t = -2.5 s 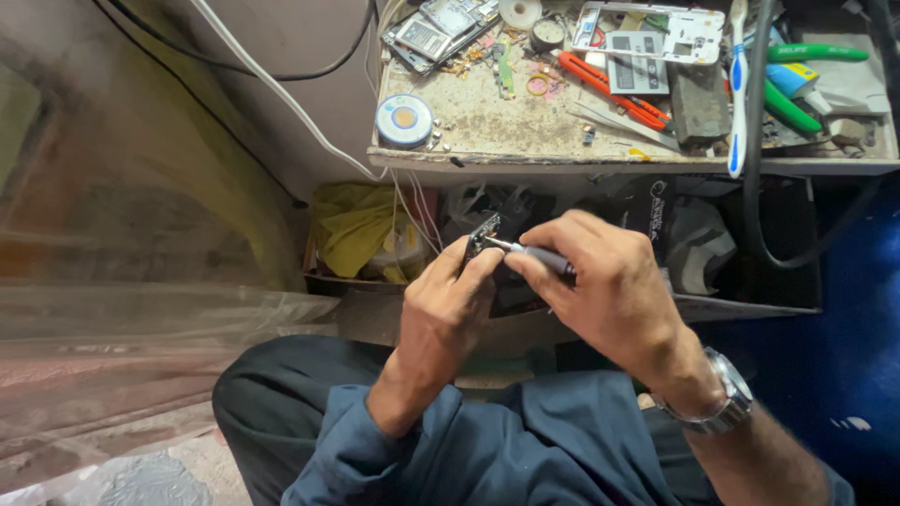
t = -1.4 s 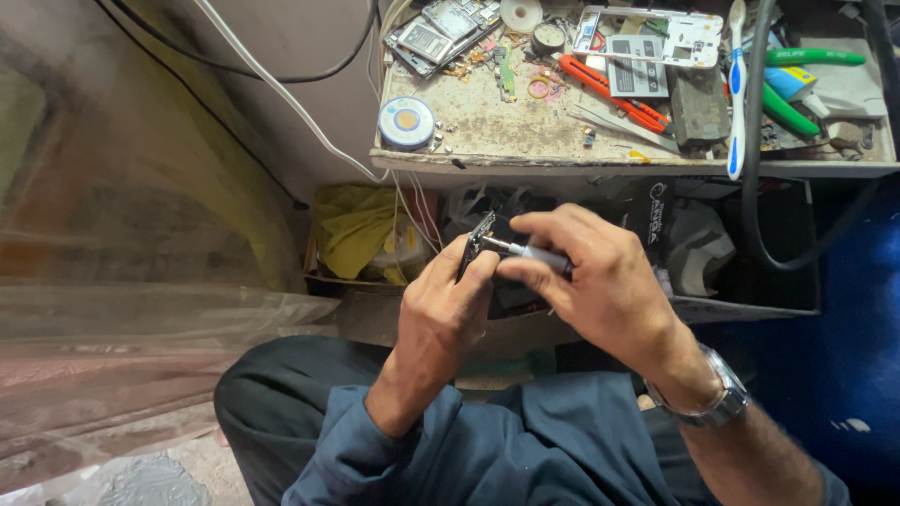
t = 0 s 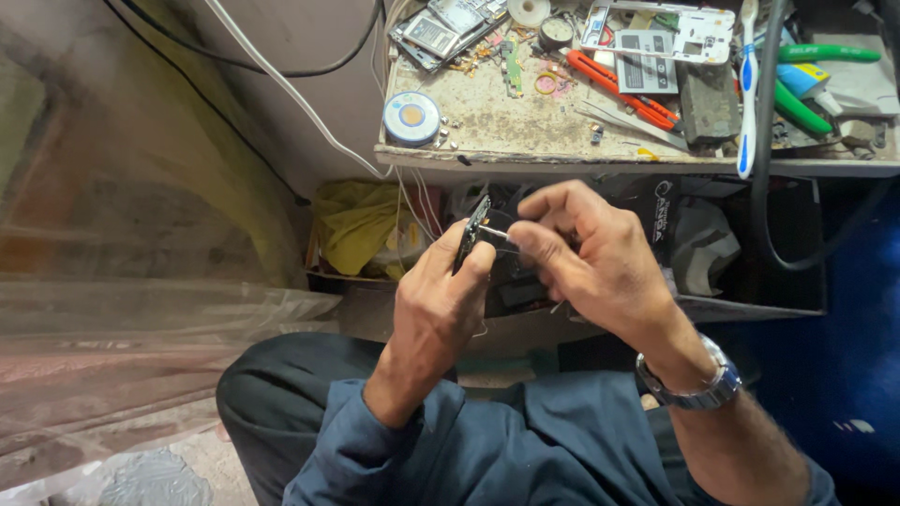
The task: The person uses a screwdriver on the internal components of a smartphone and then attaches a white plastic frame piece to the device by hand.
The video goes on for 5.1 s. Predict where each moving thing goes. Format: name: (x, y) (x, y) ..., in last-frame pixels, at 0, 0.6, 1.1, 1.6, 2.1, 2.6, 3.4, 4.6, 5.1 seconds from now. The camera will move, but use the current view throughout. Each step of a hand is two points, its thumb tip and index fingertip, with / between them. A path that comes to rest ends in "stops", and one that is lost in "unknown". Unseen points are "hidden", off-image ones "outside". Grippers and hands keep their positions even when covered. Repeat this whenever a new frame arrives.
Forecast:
opened smartphone with exposed circuit board: (468, 245) (469, 245) (470, 244) (470, 245) (469, 247) (478, 282) (494, 295) (525, 311) (521, 313)
gray precision screwdriver: (529, 243) (530, 246) (535, 246) (536, 248) (534, 249) (607, 99) (601, 114) stops
left hand: (478, 264)/(491, 240) (480, 265)/(490, 242) (482, 266)/(492, 239) (481, 264)/(492, 240) (480, 266)/(490, 242) (473, 248)/(432, 190) (496, 264)/(456, 203) (484, 290)/(497, 264) (491, 279)/(505, 271)
right hand: (516, 232)/(524, 215) (521, 231)/(525, 206) (512, 252)/(517, 194) (513, 246)/(519, 193) (512, 247)/(518, 205) (597, 110)/(609, 94) (537, 243)/(531, 213) (556, 250)/(553, 225) (552, 256)/(552, 230)

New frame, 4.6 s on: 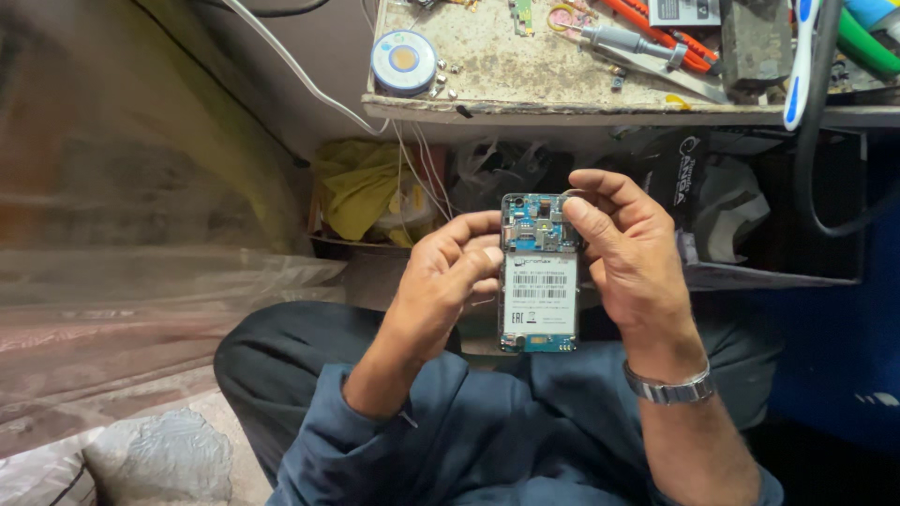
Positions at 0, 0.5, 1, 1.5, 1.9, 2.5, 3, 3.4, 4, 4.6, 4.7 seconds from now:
left hand: (496, 249)/(509, 221) (503, 238)/(518, 228) (502, 238)/(512, 230) (499, 241)/(511, 234) (493, 240)/(509, 235) (491, 242)/(510, 236) (494, 243)/(507, 237) stops
right hand: (575, 205)/(574, 177) (571, 212)/(572, 183) (561, 216)/(566, 187) (560, 218)/(566, 186) (559, 217)/(566, 185) (558, 218)/(564, 187) (554, 221)/(560, 187) (550, 226)/(557, 192) (552, 224)/(559, 193) (515, 251)/(549, 189) (513, 250)/(547, 189)

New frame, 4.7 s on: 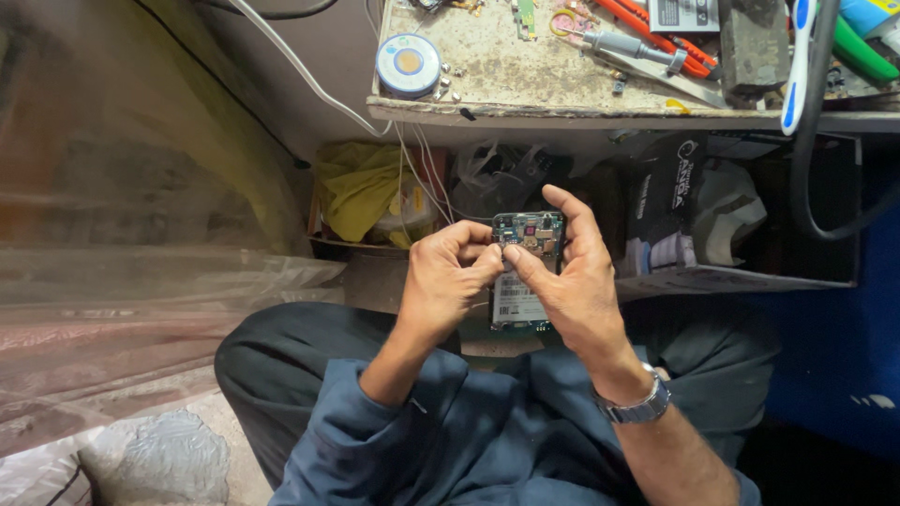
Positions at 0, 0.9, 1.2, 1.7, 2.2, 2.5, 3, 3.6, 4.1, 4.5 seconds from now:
left hand: (499, 248)/(501, 242) (501, 256)/(511, 231) (504, 250)/(510, 233) (504, 254)/(508, 235) (500, 255)/(507, 231) (502, 263)/(511, 229) (500, 262)/(510, 226) (498, 256)/(504, 222) (503, 253)/(501, 210) (502, 255)/(505, 210)
right hand: (509, 251)/(543, 190) (534, 237)/(549, 181) (533, 238)/(549, 181) (529, 236)/(548, 180) (522, 241)/(531, 201) (512, 258)/(527, 204) (508, 257)/(529, 203) (518, 248)/(529, 203) (513, 259)/(532, 198) (513, 256)/(531, 199)

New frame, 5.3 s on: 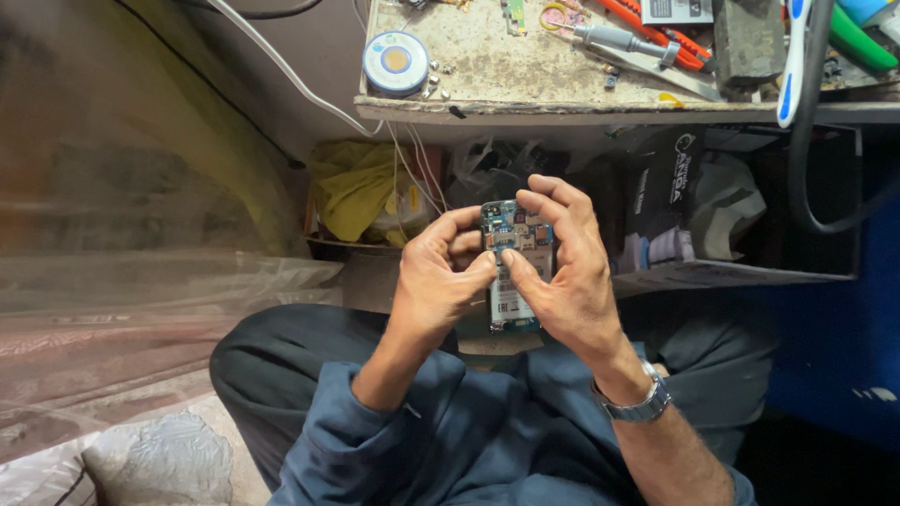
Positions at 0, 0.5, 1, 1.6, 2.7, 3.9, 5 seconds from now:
left hand: (497, 254)/(493, 211) (495, 254)/(493, 209) (497, 254)/(492, 210) (497, 251)/(492, 204) (497, 254)/(485, 198) (492, 253)/(479, 195) (495, 244)/(452, 178)

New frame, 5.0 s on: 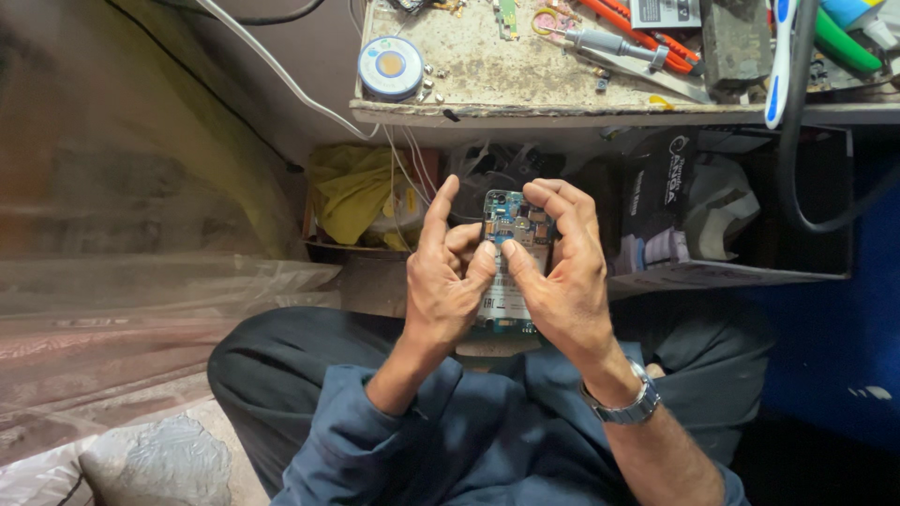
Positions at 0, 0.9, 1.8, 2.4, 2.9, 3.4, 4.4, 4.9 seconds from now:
opened smartphone with exposed circuit board: (513, 261) (517, 259) (518, 259) (517, 262) (528, 259) (531, 265) (522, 273) (515, 275)
left hand: (492, 246)/(449, 180) (495, 246)/(452, 183) (491, 245)/(449, 180) (503, 251)/(479, 202) (500, 249)/(495, 225) (496, 249)/(501, 230) (514, 253)/(495, 198) (506, 255)/(513, 227)
right hand: (503, 246)/(525, 193) (500, 237)/(530, 192) (529, 228)/(568, 167) (534, 234)/(556, 192) (549, 225)/(567, 187) (551, 225)/(562, 187) (534, 241)/(547, 202) (520, 249)/(526, 224)

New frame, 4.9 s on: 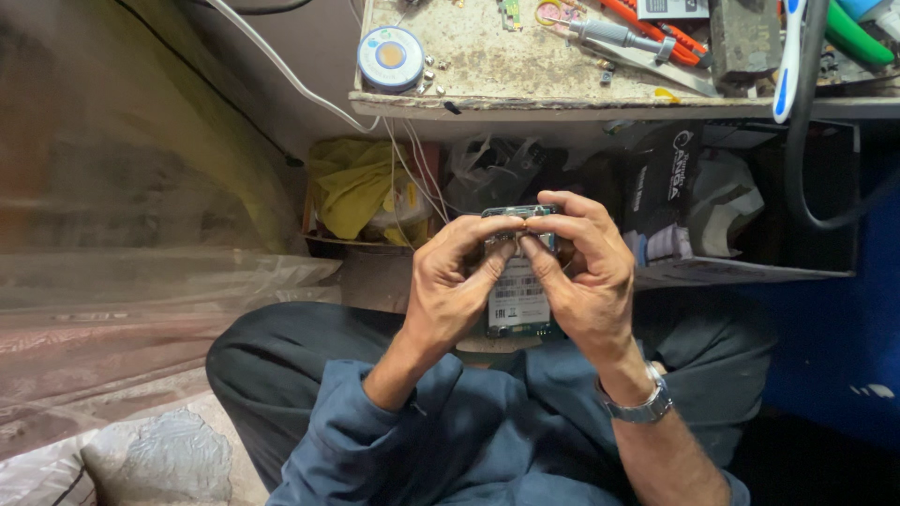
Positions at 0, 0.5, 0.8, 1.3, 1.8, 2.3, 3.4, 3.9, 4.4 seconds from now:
left hand: (510, 251)/(518, 223) (513, 255)/(520, 231) (510, 259)/(521, 237) (513, 258)/(505, 211) (503, 249)/(488, 199) (505, 252)/(497, 209) stops
right hand: (524, 246)/(531, 220) (539, 228)/(537, 213) (537, 236)/(538, 221) (536, 229)/(537, 220) (527, 242)/(528, 228) stops

